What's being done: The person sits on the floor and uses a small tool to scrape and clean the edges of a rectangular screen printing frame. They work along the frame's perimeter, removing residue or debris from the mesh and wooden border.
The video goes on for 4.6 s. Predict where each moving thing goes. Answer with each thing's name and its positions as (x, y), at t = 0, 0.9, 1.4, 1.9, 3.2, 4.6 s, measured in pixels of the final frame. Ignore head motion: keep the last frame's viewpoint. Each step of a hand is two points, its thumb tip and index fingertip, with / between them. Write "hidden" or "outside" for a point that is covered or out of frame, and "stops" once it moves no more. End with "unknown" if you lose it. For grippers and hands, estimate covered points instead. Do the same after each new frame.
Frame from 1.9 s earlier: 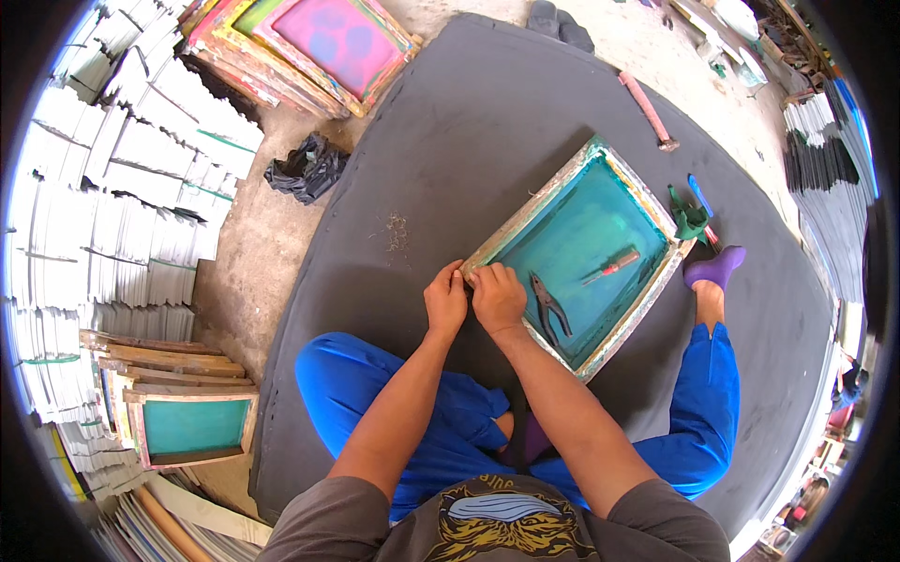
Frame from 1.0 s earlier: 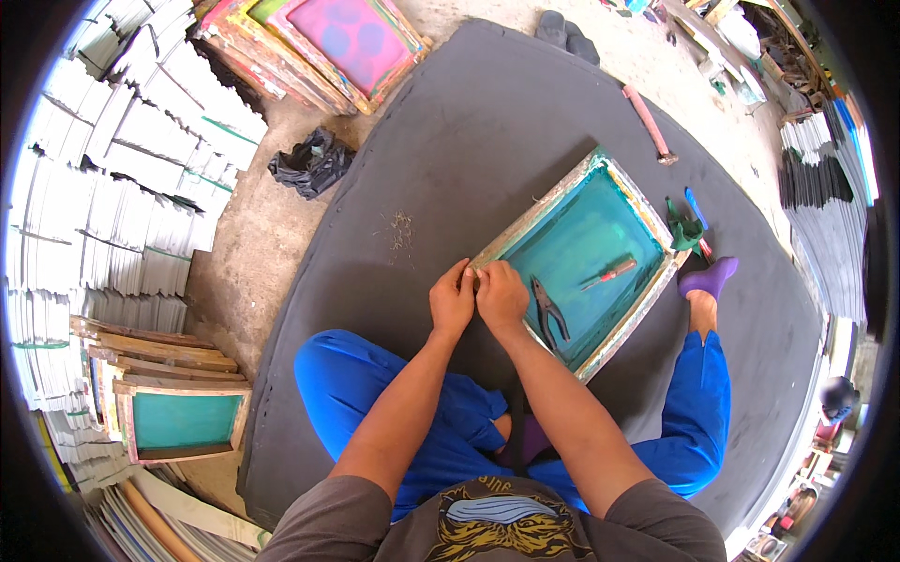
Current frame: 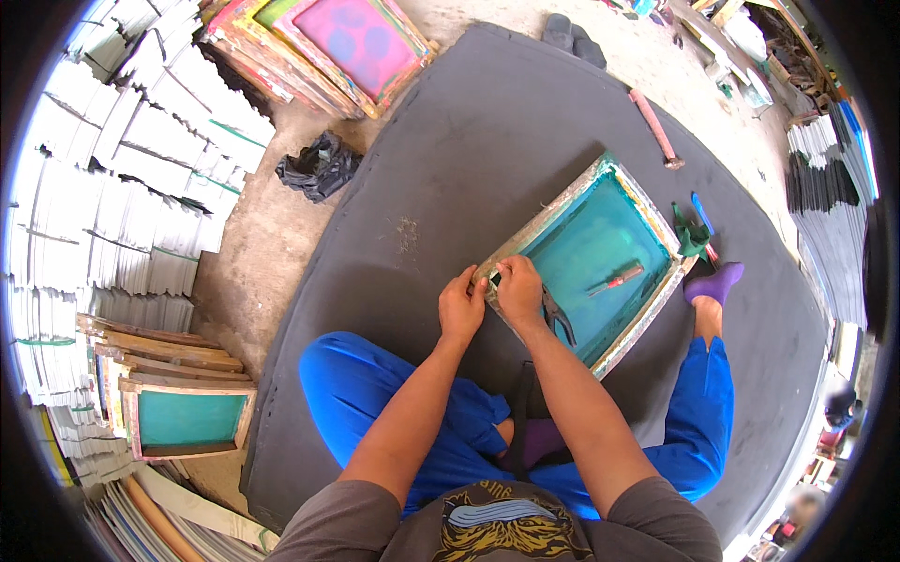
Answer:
strip of old paint-stained tape: (495, 277) (559, 219) (565, 216) (538, 212) (543, 209) (566, 215)
left hand: (483, 280)/(473, 265) (491, 276)/(479, 261) (496, 273)/(482, 257) (494, 271)/(479, 256) (517, 253)/(503, 233) (514, 256)/(500, 238)
right hand: (500, 264)/(504, 263) (587, 194)/(586, 193) (571, 207)/(580, 211) (539, 220)/(547, 219) (538, 218)/(551, 207) (560, 211)/(564, 197)

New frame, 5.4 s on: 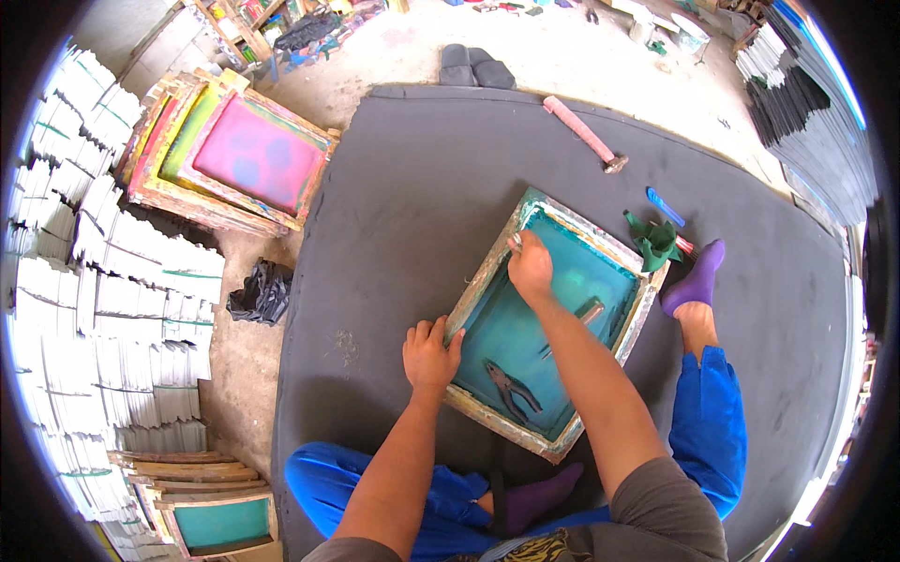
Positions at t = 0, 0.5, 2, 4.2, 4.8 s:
strip of old paint-stained tape: (515, 243) (505, 267) (568, 173) (336, 307) hidden
right hand: (513, 245)/(514, 239) (491, 266)/(501, 251) (553, 165)/(555, 170) (342, 308)/(347, 306) (271, 308)/(283, 295)

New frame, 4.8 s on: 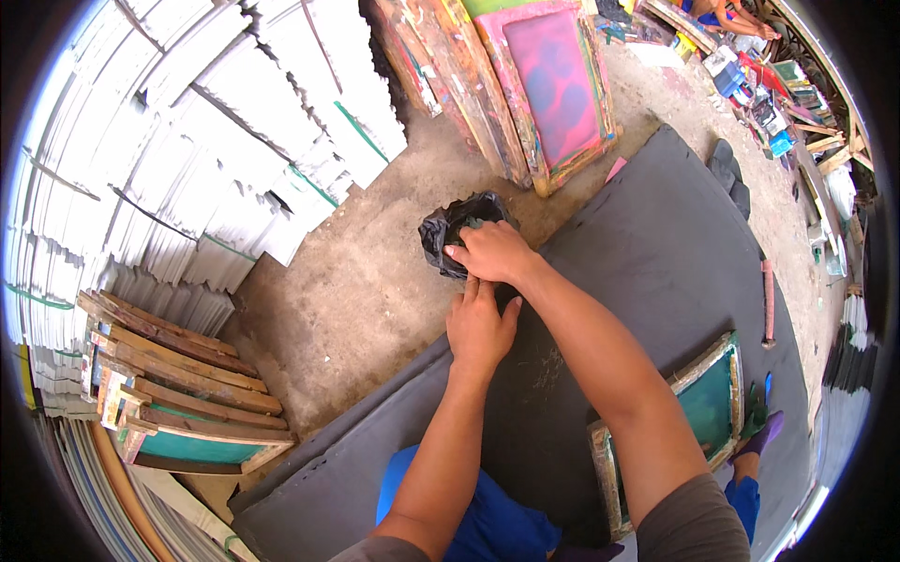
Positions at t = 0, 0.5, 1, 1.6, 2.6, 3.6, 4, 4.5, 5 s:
wooden screen printing frame with teal mesh: (689, 419) (689, 419) (689, 419) (689, 419) (671, 437) stops
red-handled screwdriver: (705, 447) (705, 447) (705, 447) (691, 459) (611, 492) (616, 455) (611, 452) (610, 453) (612, 464)
left hand: (514, 303)/(486, 270) (556, 318)/(552, 289) (576, 416)/(567, 393) (564, 423)/(563, 395) (582, 411)/(585, 391) (571, 414)/(572, 407) (562, 426)/(572, 416) stops
right hand: (453, 249)/(469, 241) (532, 273)/(532, 259) (664, 400)/(670, 389) (670, 439)/(676, 434) (595, 464)/(607, 445) (583, 474)/(592, 445) (575, 475)/(589, 444) (577, 466)/(585, 445) (588, 458)/(595, 436)

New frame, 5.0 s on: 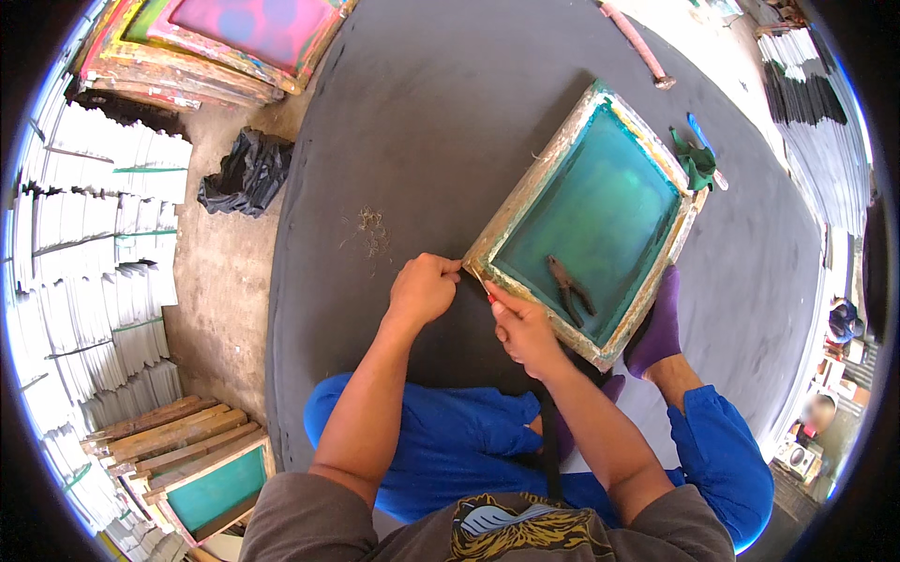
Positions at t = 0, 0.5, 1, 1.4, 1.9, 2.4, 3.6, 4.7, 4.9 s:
red-handled screwdriver: (491, 296) (512, 306) (496, 290) (500, 287) (500, 291) (498, 285) (492, 279) stops
left hand: (448, 276)/(457, 265) (463, 268)/(458, 262) (476, 260)/(459, 261) (473, 261)/(459, 262) (471, 261)/(458, 260) (472, 261)/(460, 259) (459, 271)/(461, 260) (446, 271)/(461, 258) (449, 271)/(461, 261)
right hand: (497, 299)/(491, 271) (508, 317)/(507, 285) (500, 319)/(501, 286) (507, 312)/(505, 283) (503, 316)/(502, 285) (500, 311)/(500, 280) (489, 314)/(498, 283) (474, 310)/(490, 276) (479, 310)/(492, 277)

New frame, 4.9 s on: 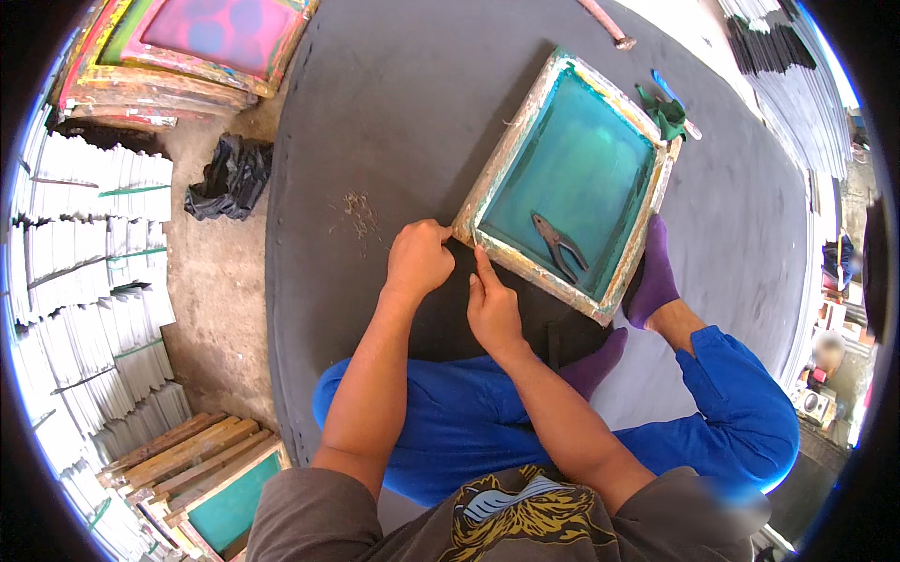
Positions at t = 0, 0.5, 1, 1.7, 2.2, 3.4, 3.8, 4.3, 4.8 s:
left hand: (437, 245)/(447, 235) (435, 248)/(445, 233) (431, 245)/(444, 226) (434, 244)/(445, 227) (437, 242)/(445, 226) (438, 243)/(443, 229) (436, 241)/(444, 224) stops
right hand: (472, 280)/(480, 246) (469, 280)/(476, 249) (470, 271)/(474, 243) (491, 258)/(480, 237) (483, 275)/(484, 244) (474, 268)/(480, 238) (463, 269)/(473, 243) stops

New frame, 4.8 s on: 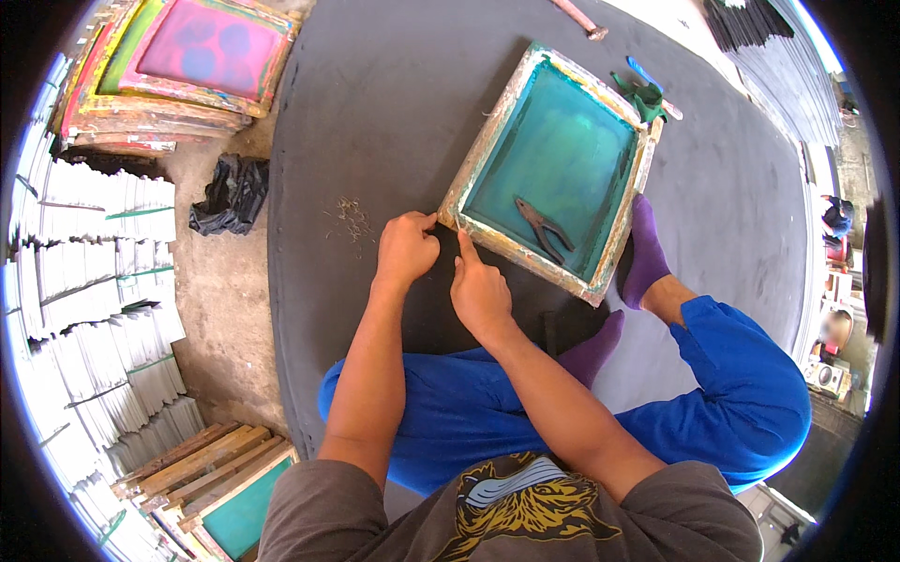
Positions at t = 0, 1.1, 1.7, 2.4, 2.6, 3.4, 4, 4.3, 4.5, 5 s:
wooden screen printing frame with teal mesh: (550, 171) (549, 170) (552, 170) (554, 173) (553, 174) (555, 170) (553, 170) (571, 174) stops
red-handled screwdriver: (461, 232) (462, 245) (469, 240) (469, 241) (478, 242) (469, 234) (461, 232) (491, 248) (505, 258) (501, 252)
left hand: (425, 236)/(434, 215) (431, 233)/(435, 222) (443, 223)/(436, 218) (442, 214)/(436, 217) (447, 216)/(439, 214) (447, 216)/(441, 209) (445, 216)/(439, 207) (466, 236)/(461, 225) (474, 252)/(470, 237) (481, 257)/(473, 239)
right hand: (458, 261)/(465, 230) (456, 258)/(463, 235) (467, 243)/(467, 217) (474, 273)/(474, 243) (483, 274)/(484, 243) (470, 260)/(474, 235) (460, 258)/(468, 236) (499, 281)/(496, 249) (514, 287)/(510, 255) (511, 280)/(507, 251)

